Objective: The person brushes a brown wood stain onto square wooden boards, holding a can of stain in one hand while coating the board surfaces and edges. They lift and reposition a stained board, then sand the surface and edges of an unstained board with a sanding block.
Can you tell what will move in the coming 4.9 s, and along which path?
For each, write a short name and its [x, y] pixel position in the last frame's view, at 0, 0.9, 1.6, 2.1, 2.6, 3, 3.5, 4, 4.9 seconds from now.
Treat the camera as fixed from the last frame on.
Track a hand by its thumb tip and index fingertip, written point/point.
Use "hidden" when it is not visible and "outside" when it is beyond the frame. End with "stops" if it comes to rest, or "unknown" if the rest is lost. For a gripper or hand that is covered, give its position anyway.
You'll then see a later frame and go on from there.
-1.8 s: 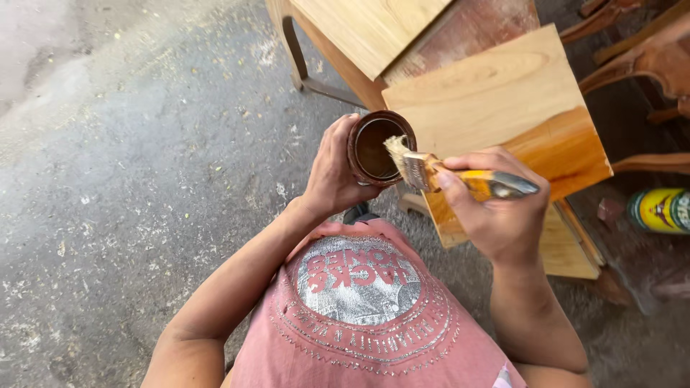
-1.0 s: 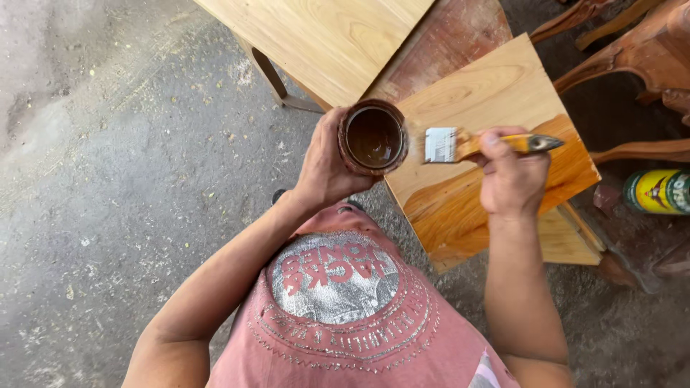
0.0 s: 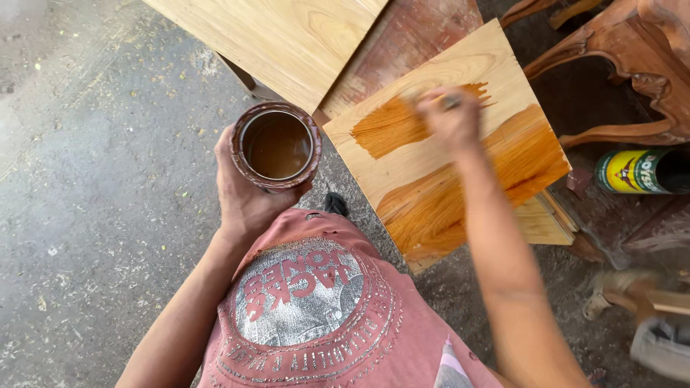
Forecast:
brown can of wood stain: [276, 147] [300, 154] [299, 156] [294, 159] [297, 165] [307, 171] [282, 164] [256, 154] [241, 145]
yellow-handled paintbrush: [433, 101] [478, 45] [523, 59] [525, 93] [516, 106] [495, 86] [398, 156] [382, 132] [384, 190]
left hand: [311, 182]/[243, 123] [330, 192]/[269, 127] [331, 186]/[265, 128] [329, 186]/[271, 133] [331, 191]/[269, 138] [340, 197]/[281, 143] [308, 195]/[250, 135] [285, 185]/[223, 124] [271, 176]/[208, 116]
right hand: [417, 105]/[418, 102] [464, 54]/[462, 50] [498, 68]/[499, 65] [509, 93]/[509, 89] [516, 108]/[516, 105] [499, 91]/[504, 83] [399, 158]/[400, 154] [364, 142]/[364, 136] [375, 190]/[372, 181]

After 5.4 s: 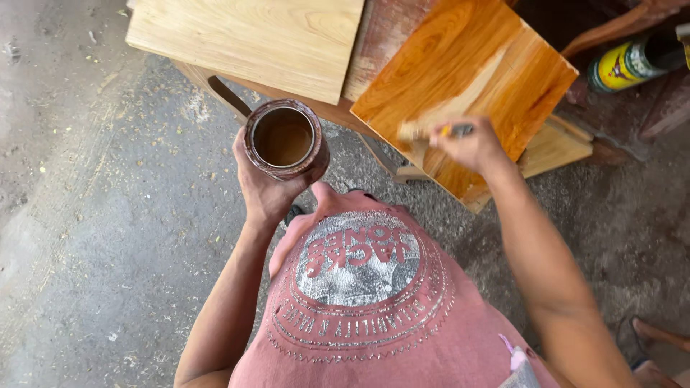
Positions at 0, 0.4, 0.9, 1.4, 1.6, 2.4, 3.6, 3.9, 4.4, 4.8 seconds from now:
brown can of wood stain: [286, 141] [289, 137] [287, 130] [293, 133] [293, 133] [318, 110] [337, 113] [336, 123] [346, 121] [363, 114]
yellow-handled paintbrush: [436, 131] [436, 149] [420, 153] [426, 125] [462, 105] [465, 81] [462, 89] outside [540, 24] [591, 59]
left hand: [320, 163]/[252, 123] [323, 167]/[257, 118] [321, 163]/[258, 112] [325, 165]/[263, 112] [325, 165]/[261, 112] [349, 134]/[288, 88] [366, 147]/[304, 91] [361, 154]/[303, 103] [372, 152]/[315, 101] [390, 145]/[334, 89]
right hand: [430, 141]/[426, 132] [429, 156]/[430, 152] [415, 163]/[418, 157] [428, 119]/[428, 120] [439, 122]/[441, 125] [448, 85]/[450, 85] [456, 83]/[459, 86] outside [541, 14]/[541, 11] [585, 54]/[583, 52]

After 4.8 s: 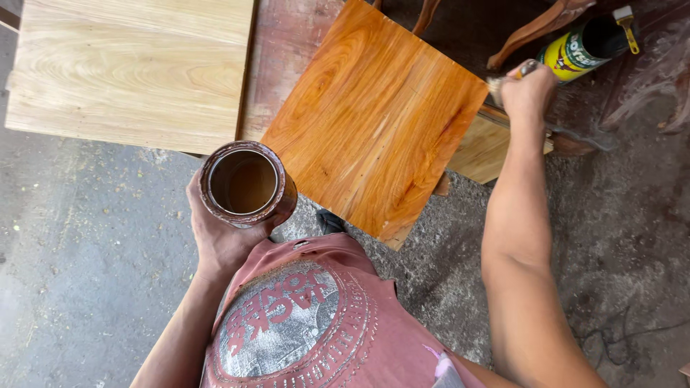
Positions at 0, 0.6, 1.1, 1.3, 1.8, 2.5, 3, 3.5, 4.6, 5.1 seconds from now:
brown can of wood stain: [247, 185] [237, 184] [225, 177] [213, 165] [144, 136] [136, 54] [136, 63] stops
yellow-handled paintbrush: [511, 78] [394, 116] [378, 165] [366, 200] [330, 225] [323, 230] [345, 252] [360, 252] [448, 244] [455, 255]
square wooden board: [372, 119] [372, 119] [372, 119] [372, 119] [372, 119] [372, 119] [372, 119] [372, 119] [363, 109] [366, 91]
left hand: [284, 210]/[212, 164] [275, 212]/[201, 169] [268, 206]/[197, 163] [255, 195]/[185, 144] [189, 177]/[140, 112] [193, 92]/[137, 35] [189, 106]/[116, 63] [285, 195]/[282, 174] [309, 98]/[304, 97] [319, 63]/[315, 55]
right hand: [504, 73]/[502, 71] [385, 118]/[389, 123] [371, 155]/[376, 158] [354, 202]/[357, 201] [327, 224]/[331, 221] [317, 227]/[323, 222] [340, 249]/[348, 247] [356, 248]/[365, 244] [440, 244]/[450, 238] [446, 261]/[454, 256]

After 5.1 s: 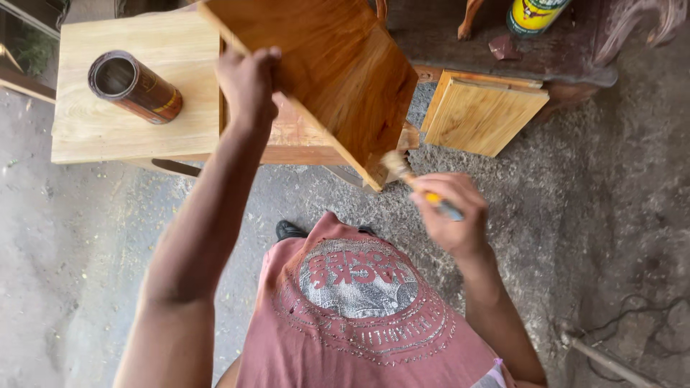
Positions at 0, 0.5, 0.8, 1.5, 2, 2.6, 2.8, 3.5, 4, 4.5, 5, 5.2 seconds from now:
brown can of wood stain: [135, 87] [135, 87] [135, 87] [135, 87] [135, 87] [131, 91] [131, 91] [131, 95] [127, 93] [130, 95] [146, 122] [149, 135]
yellow-handled paintbrush: [422, 189] [498, 208] [532, 217] [443, 196] [368, 196] [325, 193] [316, 195] [302, 189] [308, 167] [316, 177] [272, 150] [214, 152]
square wooden board: [321, 70] [338, 85] [349, 95] [347, 104] [334, 104] [300, 98] stops
right hand: [415, 197]/[420, 189] [493, 208]/[501, 201] [526, 214]/[536, 208] [439, 196]/[445, 189] [363, 195]/[369, 188] [321, 196]/[328, 185] [313, 200]/[319, 187] [301, 200]/[303, 184] [305, 184]/[301, 167] [313, 191]/[315, 177] [270, 148]/[276, 139] [213, 153]/[218, 144]

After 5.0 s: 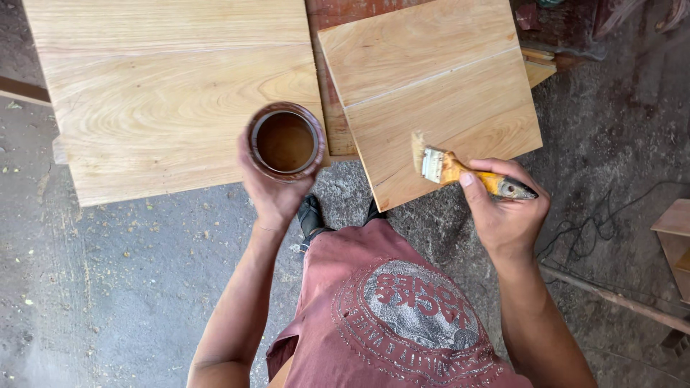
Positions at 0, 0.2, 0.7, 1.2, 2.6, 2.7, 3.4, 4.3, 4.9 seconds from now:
brown can of wood stain: [286, 142] [318, 165] [341, 185] [336, 158] [281, 124] [282, 124] [283, 123] [271, 127] [272, 125]
yellow-handled paintbrush: [470, 176] [432, 190] [369, 194] [463, 162] [413, 147] [403, 120] [356, 44] [428, 7] outside
left hand: [319, 159]/[262, 122] [348, 179]/[284, 140] [365, 199]/[313, 162] [360, 183]/[297, 136] [314, 144]/[244, 113] [314, 144]/[245, 112] [317, 136]/[242, 109] [306, 148]/[227, 117] [305, 145]/[226, 112]
right hand: [466, 173]/[475, 163] [430, 190]/[439, 181] [361, 194]/[366, 185] [494, 155]/[485, 155] [405, 146]/[401, 143] [396, 122]/[392, 120] [345, 56]/[342, 52] outside/[402, 0] outside

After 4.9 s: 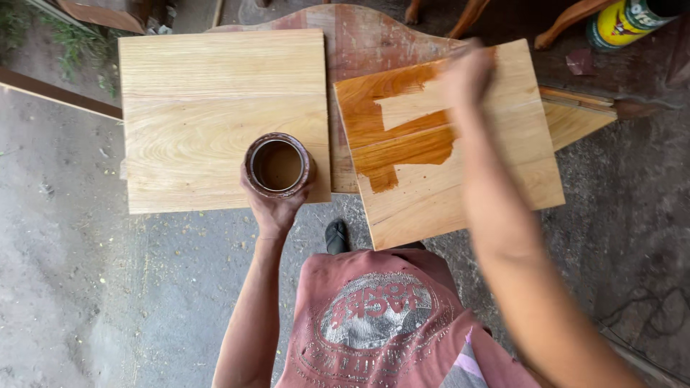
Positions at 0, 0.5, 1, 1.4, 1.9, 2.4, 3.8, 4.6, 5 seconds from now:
brown can of wood stain: [278, 166] [279, 165] [280, 163] [283, 161] [285, 160] [284, 163] [305, 170] [373, 217] [362, 204]
yellow-handled paintbrush: [461, 55] [534, 29] [410, 97] [382, 154] [385, 215] [412, 258] [444, 228] [429, 239] [498, 241]
left hand: [314, 182]/[248, 151] [313, 183]/[248, 151] [315, 181]/[252, 150] [317, 178]/[253, 148] [321, 179]/[242, 146] [326, 192]/[235, 150] [330, 195]/[267, 152] [373, 245]/[345, 189] [371, 235]/[332, 178]
right hand: [445, 44]/[442, 48] [520, 18]/[516, 23] [398, 91]/[399, 90] [379, 170]/[376, 165] [380, 223]/[376, 216] [404, 254]/[405, 249] [434, 226]/[441, 220] [424, 235]/[432, 230] [503, 241]/[506, 237]

